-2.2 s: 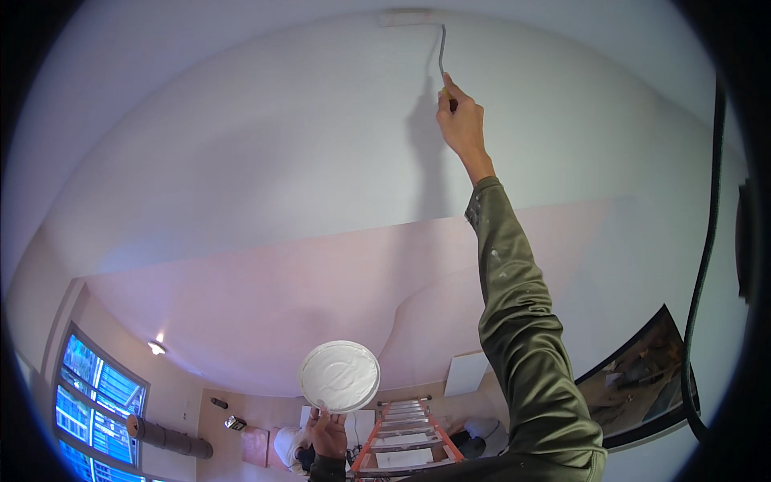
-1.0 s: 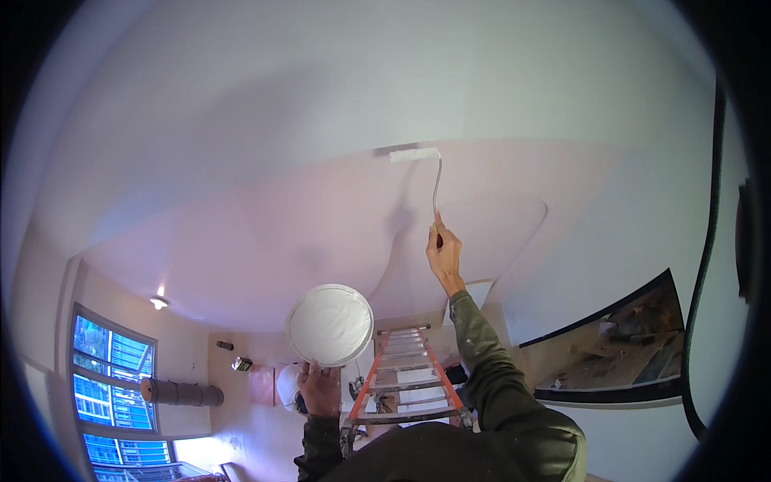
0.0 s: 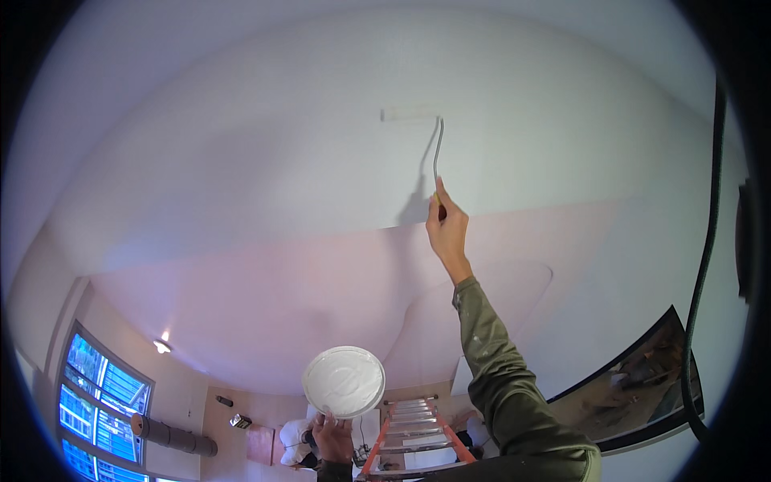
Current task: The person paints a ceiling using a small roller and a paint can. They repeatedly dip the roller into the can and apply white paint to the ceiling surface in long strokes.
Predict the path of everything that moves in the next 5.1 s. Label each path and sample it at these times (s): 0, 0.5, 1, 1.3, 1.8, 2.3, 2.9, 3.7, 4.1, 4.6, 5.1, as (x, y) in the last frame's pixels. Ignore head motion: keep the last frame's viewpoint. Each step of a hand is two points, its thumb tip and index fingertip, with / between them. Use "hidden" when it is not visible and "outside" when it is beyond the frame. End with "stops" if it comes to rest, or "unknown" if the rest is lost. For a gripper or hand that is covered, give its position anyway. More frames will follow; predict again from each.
small paint roller with yellow handle: (412, 112) (406, 16) (405, 13) (406, 43) (421, 183) (406, 228) (394, 144) (377, 15) (375, 26) (394, 163) (391, 236)
round white paint can lid: (343, 382) (342, 382) (342, 380) (342, 383) (339, 386) (338, 389) (332, 387) (333, 386) (333, 386) (333, 389) (332, 393)
right hand: (434, 199)/(439, 179) (438, 100)/(441, 79) (435, 94)/(439, 73) (438, 127)/(442, 107) (438, 261)/(443, 243) (426, 298)/(430, 281) (415, 229)/(420, 207) (409, 99)/(414, 77) (408, 115)/(413, 92) (415, 246)/(420, 225) (408, 305)/(412, 287)

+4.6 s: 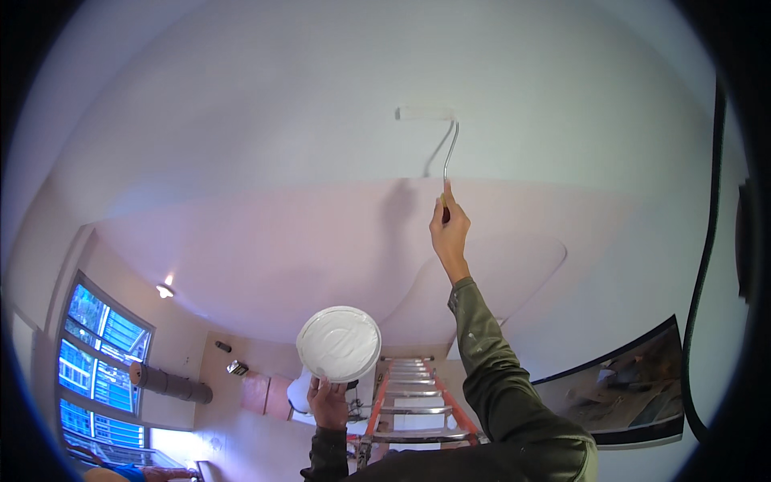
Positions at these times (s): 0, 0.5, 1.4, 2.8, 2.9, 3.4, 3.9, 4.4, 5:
small paint roller with yellow handle: (428, 113) (414, 189) (400, 69) (409, 54) (410, 86) (409, 189) (403, 167) (392, 44) outside
round white paint can lid: (339, 345) (337, 349) (332, 346) (322, 346) (319, 347) (321, 348) (314, 354) (306, 353) (305, 353)
left hand: (324, 380)/(320, 367) (322, 381)/(319, 368) (321, 380)/(317, 367) (313, 382)/(307, 367) (312, 385)/(305, 370) (313, 382)/(307, 369) (307, 385)/(303, 373) (299, 384)/(296, 372) (299, 385)/(294, 372)
right hand: (440, 201)/(447, 181) (423, 263)/(430, 245) (417, 163)/(425, 139) (427, 147)/(436, 125) (427, 177)/(435, 156) (418, 258)/(424, 241) (410, 238)/(417, 222) (412, 134)/(420, 111) (408, 47)/(419, 26)

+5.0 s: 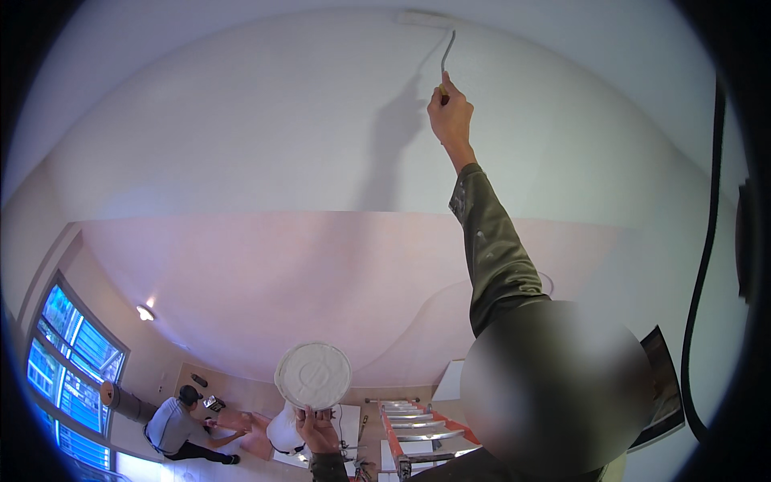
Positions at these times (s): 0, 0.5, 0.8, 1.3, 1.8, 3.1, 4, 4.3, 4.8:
small paint roller with yellow handle: (428, 20) (419, 59) (409, 146) (401, 253) (393, 328) (426, 362) (417, 329) (423, 354) (422, 353)
round white paint can lid: (313, 376) (315, 375) (311, 379) (312, 375) (383, 359) (408, 353) (420, 353) stops
left hand: (307, 408)/(300, 396) (307, 408)/(301, 396) (304, 414)/(297, 400) (306, 412)/(298, 396) (364, 401)/(358, 384) (390, 395)/(385, 377) (397, 396)/(392, 375) stops
right hand: (438, 91)/(446, 75) (431, 138)/(438, 120) (417, 225)/(426, 206) (421, 317)/(426, 300) (487, 394)/(477, 370) (505, 425)/(496, 401) (488, 409)/(483, 382) (499, 426)/(492, 400) (496, 427)/(490, 400)

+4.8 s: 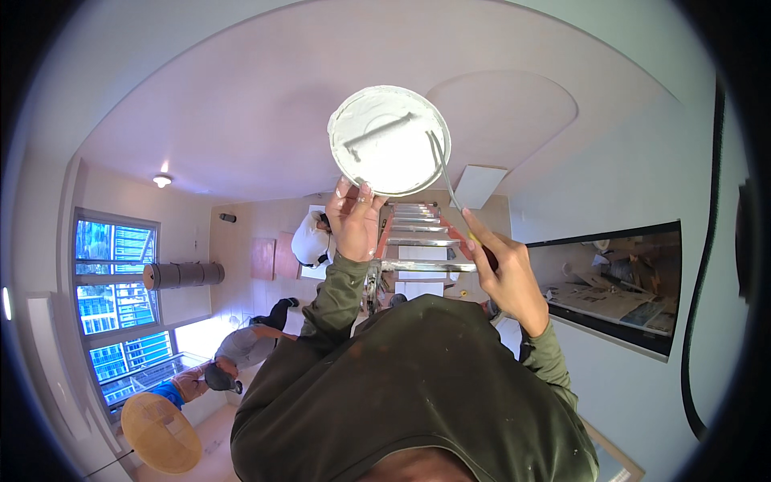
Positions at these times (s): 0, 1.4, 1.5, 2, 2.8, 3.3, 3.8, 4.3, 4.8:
small paint roller with yellow handle: (388, 139) (375, 111) (379, 122) (410, 141) (411, 182) (403, 153) (387, 112) (361, 106) (351, 128)
round white paint can lid: (389, 141) (389, 144) (389, 144) (408, 166) (402, 178) (394, 156) (386, 135) (363, 135) (350, 134)
left hand: (366, 188)/(362, 166) (363, 191)/(358, 172) (364, 190)/(359, 171) (344, 177)/(358, 157) (330, 166)/(350, 153) (346, 184)/(350, 165) (392, 190)/(357, 170) (402, 181)/(352, 163) (402, 170)/(357, 160)
right hand: (473, 245)/(469, 208) (460, 226)/(457, 190) (460, 232)/(457, 197) (515, 240)/(507, 207) (527, 270)/(516, 239) (491, 262)/(484, 223) (469, 237)/(464, 193) (458, 240)/(450, 193) (452, 257)/(442, 207)

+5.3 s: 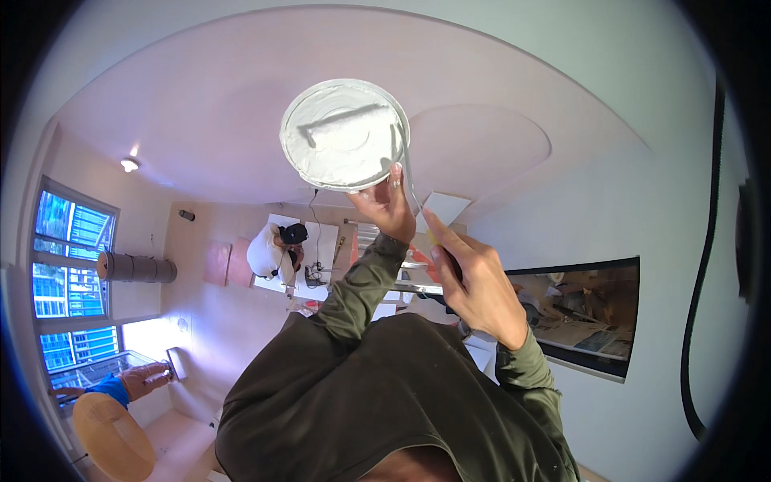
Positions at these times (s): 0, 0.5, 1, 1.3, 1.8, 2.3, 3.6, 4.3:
small paint roller with yellow handle: (348, 129) (349, 140) (376, 142) (373, 114) (394, 128) (408, 152) (429, 170) (416, 123)
round white paint can lid: (345, 135) (348, 131) (359, 125) (380, 131) (380, 136) (393, 146) (403, 173) (391, 136)
left hand: (395, 167)/(350, 156) (385, 172)/(341, 158) (361, 173)/(327, 157) (369, 181)/(334, 158) (359, 185)/(331, 162) (347, 174)/(338, 153) (342, 153)/(353, 148) (391, 182)/(360, 164)
right hand: (438, 256)/(431, 211) (457, 256)/(445, 214) (485, 259)/(471, 212) (475, 231)/(463, 188) (493, 248)/(483, 209) (502, 261)/(492, 225) (536, 266)/(522, 238) (486, 236)/(476, 201)

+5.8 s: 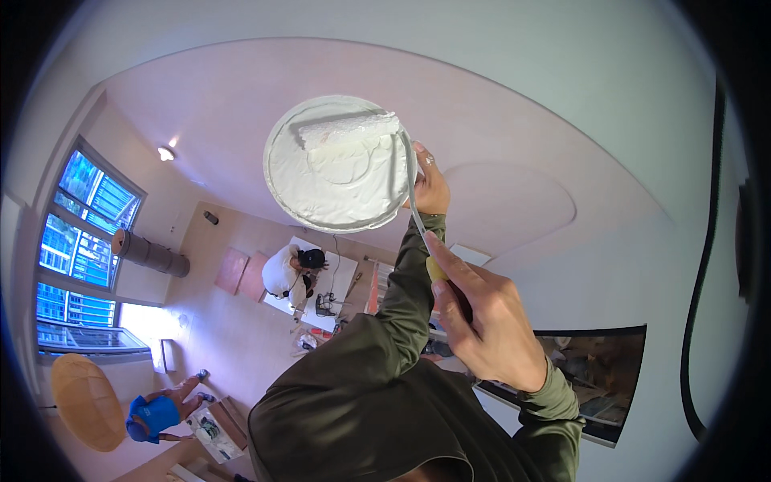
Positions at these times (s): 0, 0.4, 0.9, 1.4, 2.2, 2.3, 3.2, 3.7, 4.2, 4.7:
small paint roller with yellow handle: (351, 133) (315, 181) (334, 184) (349, 154) (395, 165) (404, 170) (625, 112) (619, 82) (627, 60) (656, 33)
round white paint can lid: (340, 164) (327, 164) (330, 159) (352, 152) (391, 165) (398, 169) (470, 197) (445, 207) (440, 207) (432, 202)
left hand: (418, 147)/(397, 142) (401, 139)/(372, 137) (407, 149)/(377, 143) (425, 164)/(396, 152) (420, 210)/(387, 183) (424, 213)/(392, 183) (452, 230)/(451, 199) (434, 239)/(426, 208) (429, 237)/(420, 208) (422, 233)/(413, 206)
right hand: (449, 294)/(437, 235) (432, 338)/(420, 274) (451, 326)/(437, 270) (469, 290)/(454, 238) (495, 290)/(482, 254) (497, 296)/(485, 262) (605, 203)/(612, 190) (600, 150)/(613, 136) (613, 126)/(623, 112) (641, 90)/(650, 78)

